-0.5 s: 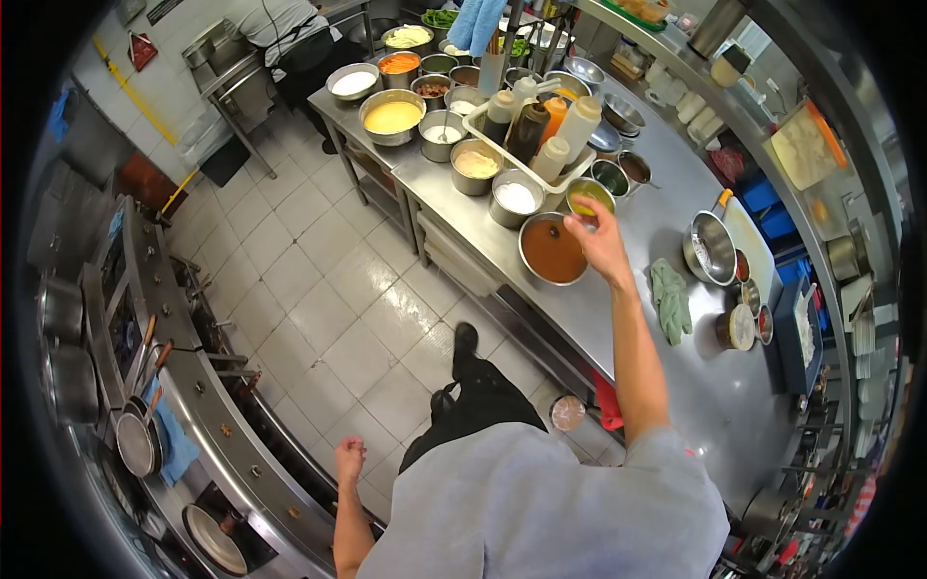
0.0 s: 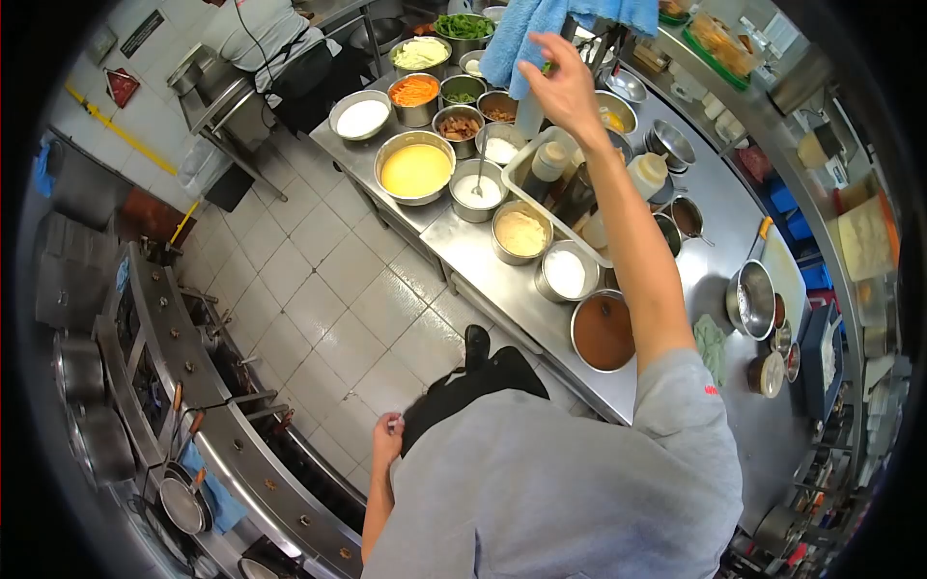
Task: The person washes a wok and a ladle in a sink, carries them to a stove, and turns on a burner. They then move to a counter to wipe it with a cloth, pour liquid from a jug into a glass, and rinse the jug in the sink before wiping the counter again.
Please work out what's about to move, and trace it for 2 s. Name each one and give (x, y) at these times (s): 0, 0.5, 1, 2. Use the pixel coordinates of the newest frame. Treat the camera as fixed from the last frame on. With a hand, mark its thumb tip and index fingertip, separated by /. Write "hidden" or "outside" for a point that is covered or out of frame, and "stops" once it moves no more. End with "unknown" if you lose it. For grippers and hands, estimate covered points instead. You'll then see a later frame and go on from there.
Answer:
blue towel: (516, 43) (539, 54) (559, 65) (544, 71)
left hand: (400, 421)/(398, 415) (372, 283)/(375, 278) outside/(521, 9) (460, 204)/(461, 219)
right hand: (521, 67)/(548, 39) (545, 28)/(561, 34) outside (515, 262)/(524, 272)

